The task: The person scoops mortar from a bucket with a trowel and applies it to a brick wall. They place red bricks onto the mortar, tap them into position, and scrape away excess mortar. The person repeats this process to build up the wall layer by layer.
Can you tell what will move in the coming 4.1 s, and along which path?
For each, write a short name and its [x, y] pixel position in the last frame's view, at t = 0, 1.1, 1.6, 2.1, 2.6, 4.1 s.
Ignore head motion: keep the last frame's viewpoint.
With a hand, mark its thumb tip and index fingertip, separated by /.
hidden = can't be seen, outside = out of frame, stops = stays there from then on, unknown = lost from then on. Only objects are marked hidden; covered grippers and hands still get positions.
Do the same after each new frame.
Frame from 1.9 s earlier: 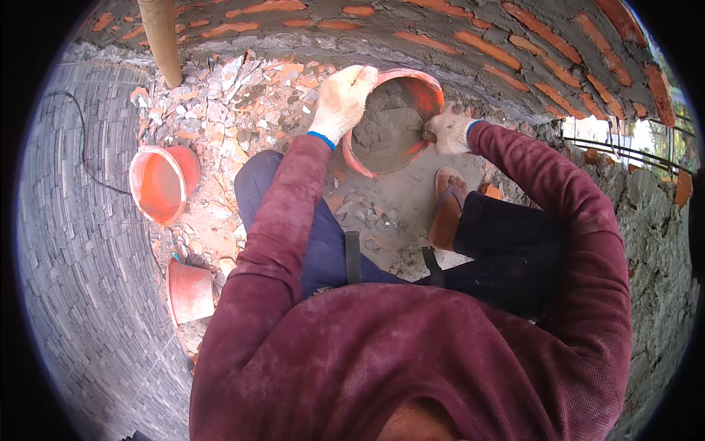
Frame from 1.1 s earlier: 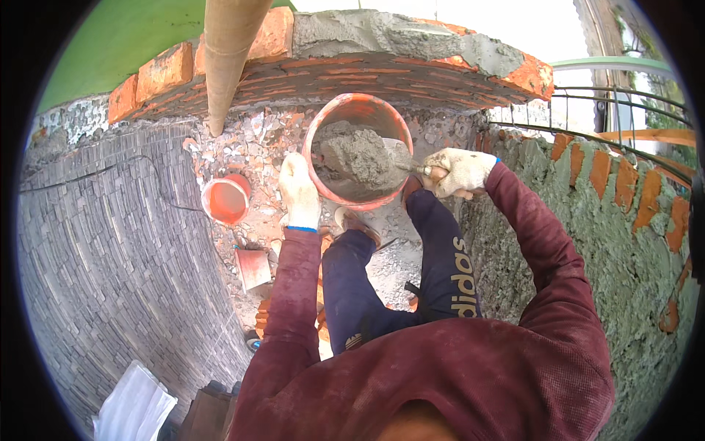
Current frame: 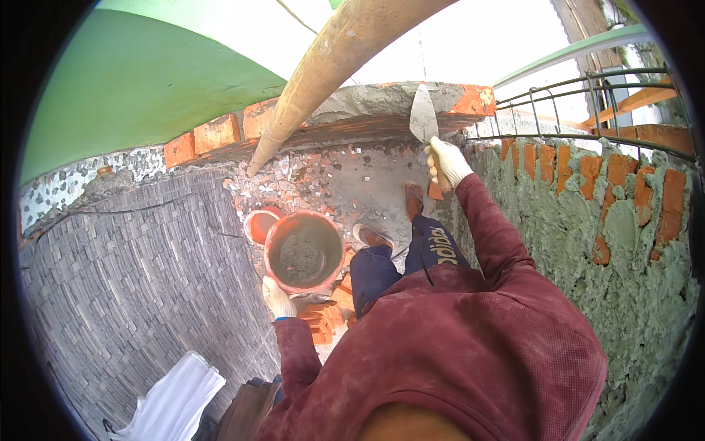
orange mortar bucket: [304, 252] [275, 255] [302, 258] [309, 238] [333, 200] [347, 203]
steel trowel with wooden handle: [424, 119] [397, 120] [473, 97] [424, 89] [454, 139] [359, 199]
left hand: [265, 275]/[275, 270] [240, 280]/[248, 275] [264, 281]/[273, 276] [268, 259]/[279, 256] [274, 207]/[282, 205] [315, 163]/[322, 156]
right hand: [433, 139]/[428, 151] [424, 138]/[425, 133] [500, 126]/[500, 116] [428, 83]/[431, 76] [472, 169]/[471, 155] [391, 220]/[384, 211]

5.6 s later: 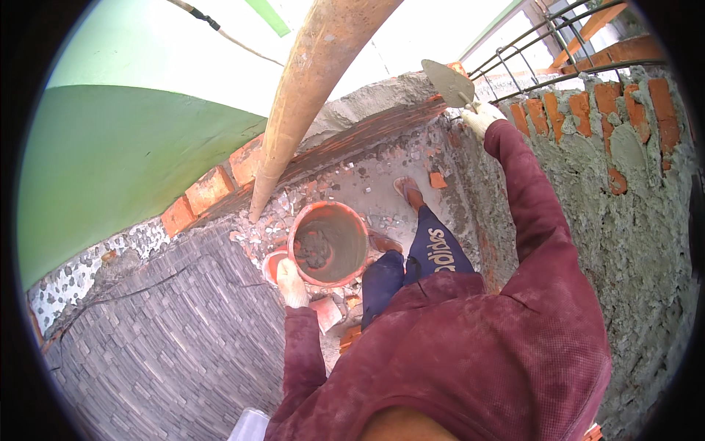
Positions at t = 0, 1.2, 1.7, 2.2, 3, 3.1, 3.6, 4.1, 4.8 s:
orange mortar bucket: [328, 244] [335, 246] [346, 257] [340, 246] [333, 247] [320, 248] [316, 245] [324, 257] [359, 267]
steel trowel with wooden handle: [452, 86] [437, 65] [381, 84] [431, 96] [327, 234] [343, 257] [311, 243] [305, 227] [369, 240]
left hand: [286, 259]/[295, 260] [296, 273]/[308, 275] [308, 282]/[318, 280] [304, 268]/[312, 271] [267, 239]/[276, 229] [256, 243]/[263, 233] [262, 251]/[261, 240] [266, 255]/[268, 243] [316, 241]/[321, 231]
right hand: [462, 111]/[465, 112] [469, 90]/[468, 83] [416, 103]/[413, 96] [464, 98]/[461, 92] [379, 237]/[362, 219] [385, 243]/[369, 228] [361, 233]/[350, 221] [360, 229]/[342, 214] [410, 244]/[397, 239]

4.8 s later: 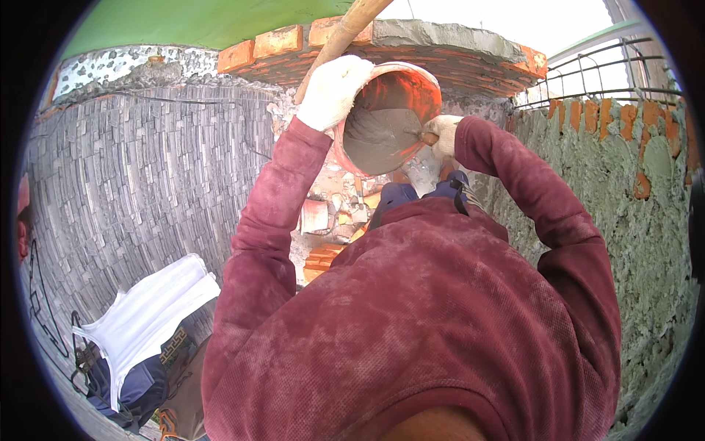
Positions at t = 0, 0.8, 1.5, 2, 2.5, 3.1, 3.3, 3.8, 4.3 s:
orange mortar bucket: [386, 119] [409, 87] [346, 135] [371, 126] [363, 129] [377, 115] [388, 103] [338, 83] [288, 96]
steel trowel with wooden handle: [401, 128] [436, 109] [511, 54] [511, 71] [497, 63] [492, 77] [419, 98] [334, 57] [318, 105]
left hand: [364, 72]/[372, 71] [357, 76]/[363, 75] [303, 125]/[308, 133] [320, 119]/[324, 128] [322, 119]/[325, 130] [335, 102]/[338, 113] [345, 70]/[349, 80] [269, 55]/[282, 53] [224, 87]/[234, 77]
right hand: [435, 150]/[425, 142] [434, 163]/[436, 150] [492, 66]/[486, 57] [502, 81]/[487, 81] [484, 72]/[478, 80] [489, 108]/[490, 114] [462, 144]/[462, 130] [380, 96]/[375, 77] [363, 109]/[361, 96]

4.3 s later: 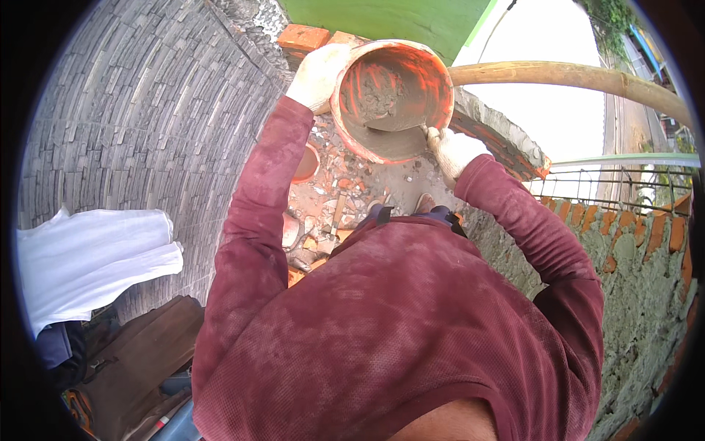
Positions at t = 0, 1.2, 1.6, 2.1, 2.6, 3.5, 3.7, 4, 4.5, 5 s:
orange mortar bucket: [391, 101] [359, 108] [362, 116] [403, 148] [396, 154] [331, 172] [332, 173] [334, 184] [326, 216] [321, 201]
steel trowel with wooden handle: [399, 125] [362, 115] [374, 86] [400, 163] [508, 176] [538, 172] [545, 160] [538, 149] [540, 146] [524, 158]
left hand: [343, 53]/[349, 51] [308, 61]/[312, 69] [340, 66]/[337, 72] [410, 105]/[409, 108] [399, 125]/[398, 127] [322, 143]/[323, 153] [325, 146]/[326, 157] [321, 165]/[325, 174] [308, 202]/[312, 209] [311, 180]/[310, 189]
right hand: [440, 148]/[439, 137] [416, 137]/[401, 114] [422, 142]/[418, 118] [433, 194]/[414, 194] [513, 218]/[500, 207] [534, 183]/[527, 189] [537, 176]/[535, 179] [546, 158]/[548, 159] [542, 165]/[541, 167] [527, 170]/[518, 173]

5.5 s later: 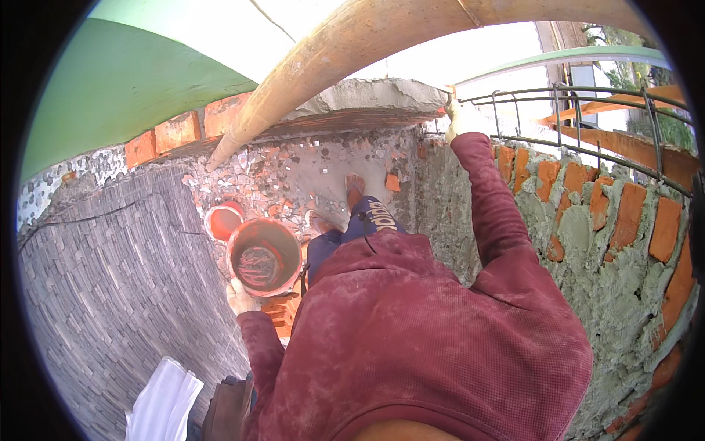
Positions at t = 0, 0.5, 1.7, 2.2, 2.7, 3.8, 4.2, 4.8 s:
orange mortar bucket: [264, 257] [278, 274] [245, 293] stops
steel trowel with wooden handle: [445, 93] [371, 73] [318, 224] [346, 224] [303, 234] [407, 194] [401, 191] [399, 131]
red clay brick: hidden hidden [319, 274] [319, 274] [331, 264] [337, 84] [329, 90] [324, 88]
left hand: [233, 276]/[241, 279] [257, 303]/[265, 305] [291, 333]/[295, 330] [315, 278]/[297, 294] [305, 289]/[308, 274] [320, 104]/[336, 72] [317, 101]/[337, 66] [314, 106]/[335, 67]
right hand: [455, 120]/[455, 108] [394, 92]/[395, 79] [341, 225]/[338, 223] [362, 241]/[363, 231] [331, 266]/[329, 255] [408, 231]/[411, 226] [402, 227]/[404, 224] [399, 192]/[408, 169]

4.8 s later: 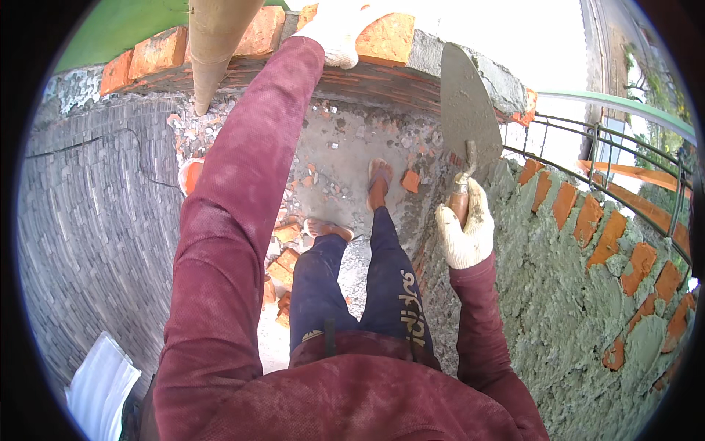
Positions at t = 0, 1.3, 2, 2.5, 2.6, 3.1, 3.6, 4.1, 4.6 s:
steel trowel with wooden handle: [468, 119] [423, 40] [372, 48] [371, 46] [357, 45] [427, 11] [389, 5] [367, 1] outside
red clay brick: [366, 33] [357, 45] [354, 49] [358, 44] [355, 41] [351, 6] outside stops
left hand: [348, 46]/[396, 2] [337, 55]/[302, 58] [334, 67]/[306, 71] [334, 65]/[306, 70] [334, 63]/[306, 69] [382, 98]/[365, 44] [383, 112]/[374, 62] [384, 117]/[363, 97] [380, 115]/[369, 71]
right hand: [443, 209]/[464, 178] [442, 108]/[452, 75] [412, 100]/[420, 73] [413, 94]/[415, 67] [408, 92]/[410, 67] [469, 64]/[469, 36] [423, 67]/[427, 27] [355, 51]/[355, 50] [386, 37]/[387, 18]

